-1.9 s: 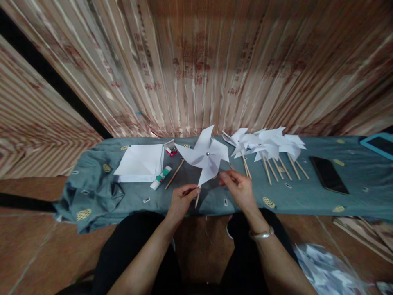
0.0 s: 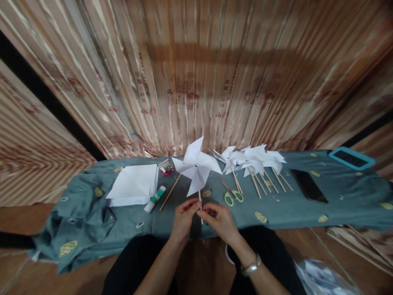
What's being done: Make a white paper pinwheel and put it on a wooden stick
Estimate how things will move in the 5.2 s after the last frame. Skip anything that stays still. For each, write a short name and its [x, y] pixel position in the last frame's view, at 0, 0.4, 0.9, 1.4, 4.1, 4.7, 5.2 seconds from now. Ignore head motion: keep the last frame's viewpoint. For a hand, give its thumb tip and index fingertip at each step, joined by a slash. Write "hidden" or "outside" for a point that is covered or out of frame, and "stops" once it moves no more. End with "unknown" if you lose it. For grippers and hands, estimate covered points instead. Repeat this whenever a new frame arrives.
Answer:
white paper pinwheel on a wooden stick: [197, 170] [212, 164] [233, 159] stops
square sheet of white paper: [134, 182] [134, 182] [134, 182] [134, 182] [132, 183] [192, 180] [197, 203]
right hand: [198, 211]/[199, 215] [214, 204]/[215, 212] [235, 179]/[240, 187] [236, 180]/[239, 189] [129, 179]/[138, 185] [204, 188]/[201, 186] [211, 215]/[207, 215]

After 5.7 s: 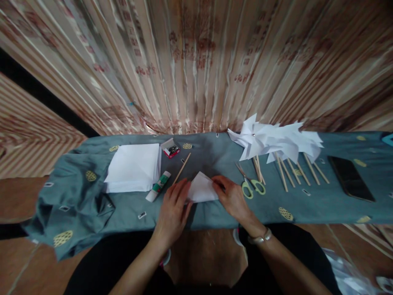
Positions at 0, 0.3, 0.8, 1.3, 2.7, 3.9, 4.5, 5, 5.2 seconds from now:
square sheet of white paper: [201, 189] [200, 188] [200, 187] [200, 187] [204, 192] [216, 200] [205, 209] [199, 208] [195, 204]
left hand: [192, 203]/[193, 186] [207, 222]/[208, 200] [208, 223]/[206, 198] [210, 225]/[206, 198] [182, 229]/[179, 208] [210, 220]/[221, 205] [188, 225]/[197, 219] [188, 229]/[191, 228] [185, 223]/[188, 225]
right hand: [215, 183]/[211, 180] [216, 183]/[212, 178] [215, 182]/[211, 178] [209, 187]/[210, 177] [224, 195]/[222, 188] [226, 225]/[216, 213] [233, 219]/[215, 209] [218, 214]/[215, 214] [212, 202]/[209, 203]

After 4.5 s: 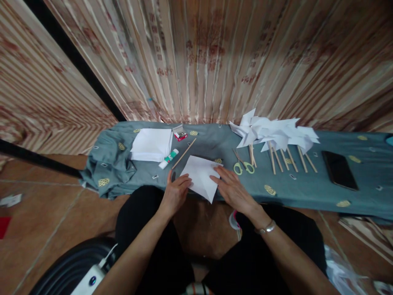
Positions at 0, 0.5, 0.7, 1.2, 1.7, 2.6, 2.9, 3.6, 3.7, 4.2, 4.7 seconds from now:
square sheet of white paper: [201, 177] [196, 175] [194, 173] [198, 174] [198, 174] [198, 171] [198, 172] [198, 172] [197, 172] [197, 171] [202, 174]
left hand: [187, 186]/[195, 184] [187, 187]/[189, 189] [185, 183]/[187, 187] [185, 183]/[189, 188] [187, 182]/[189, 187] [205, 190]/[205, 174] [206, 190]/[204, 174] [205, 192]/[204, 175] [205, 193]/[203, 175] [203, 193]/[203, 175] [186, 198]/[190, 179]
right hand: [222, 186]/[209, 178] [211, 179]/[209, 181] [207, 171]/[205, 174] [210, 171]/[211, 175] [209, 169]/[212, 174] [209, 167]/[213, 171] [209, 167]/[213, 172] [209, 168]/[212, 170] [209, 168]/[212, 170] [205, 174]/[207, 164] [225, 173]/[226, 163]

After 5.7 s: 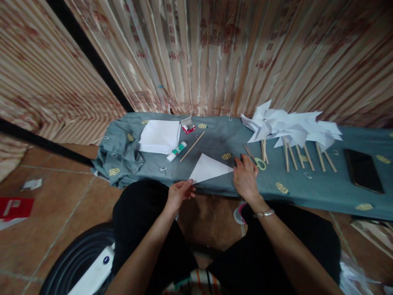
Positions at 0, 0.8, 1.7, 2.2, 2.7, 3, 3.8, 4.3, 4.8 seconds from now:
square sheet of white paper: [208, 169] [207, 173] [209, 169] [213, 163] [211, 147] [213, 140] [204, 129] [193, 121] [197, 123]
scissors with light green handles: [254, 159] [254, 159] [254, 159] [254, 159] [254, 159] [250, 158] [241, 168] [227, 161] [229, 158]
left hand: [194, 179]/[193, 185] [194, 185]/[194, 189] [197, 186]/[198, 184] [202, 174]/[204, 181] [205, 152]/[203, 152] [205, 142]/[204, 142] [191, 132]/[192, 132] [186, 127]/[185, 127] [192, 128]/[190, 130]
right hand: [236, 168]/[235, 158] [218, 164]/[214, 158] [220, 161]/[216, 158] [228, 165]/[223, 164] [243, 161]/[235, 155] [251, 161]/[252, 157] [249, 175]/[247, 170] [231, 165]/[229, 159] [228, 160]/[226, 157]

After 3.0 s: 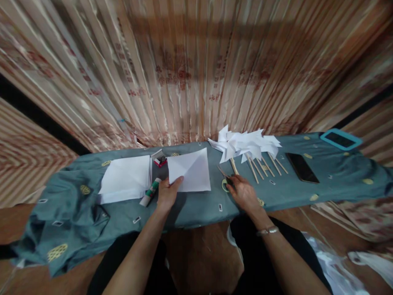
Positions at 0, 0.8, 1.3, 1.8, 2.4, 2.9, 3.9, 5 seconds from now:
square sheet of white paper: [190, 171] [178, 164] [165, 157] [170, 158] [173, 162] [177, 163] stops
scissors with light green handles: [227, 180] [222, 193] [207, 189] [208, 187] [202, 193] stops
left hand: [183, 176]/[182, 175] [166, 170]/[166, 169] [159, 165]/[159, 164] [166, 166]/[164, 166] [167, 170]/[164, 169] [171, 172]/[169, 170] stops
right hand: [229, 184]/[229, 178] [231, 199]/[228, 193] [212, 193]/[209, 186] [209, 192]/[206, 187] [202, 198]/[196, 192] [202, 199]/[196, 193] [202, 200]/[196, 195] [201, 203]/[196, 197]

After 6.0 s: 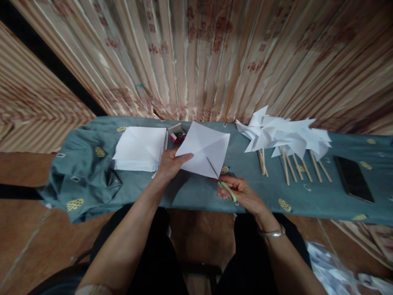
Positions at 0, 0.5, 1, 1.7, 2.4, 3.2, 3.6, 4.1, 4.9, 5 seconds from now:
square sheet of white paper: [204, 150] [207, 151] [207, 151] [207, 152] [196, 145] [220, 177] [237, 153] [202, 149] [190, 137] [190, 137]
scissors with light green handles: [220, 181] [221, 181] [221, 181] [222, 182] [244, 183] [250, 169] [261, 164] [235, 164] [208, 187] [208, 187]
left hand: [194, 156]/[192, 153] [196, 157]/[194, 155] [197, 158]/[195, 156] [197, 158]/[194, 156] [188, 154]/[185, 152] [208, 169]/[206, 165] [228, 194]/[214, 158] [203, 160]/[199, 156] [196, 150]/[191, 146] [196, 150]/[192, 146]
right hand: [219, 190]/[215, 186] [219, 190]/[219, 190] [218, 190]/[218, 190] [218, 190]/[218, 189] [245, 192]/[235, 184] [242, 172]/[245, 161] [248, 165]/[252, 162] [226, 165]/[225, 162] [205, 192]/[200, 190] [204, 192]/[200, 190]

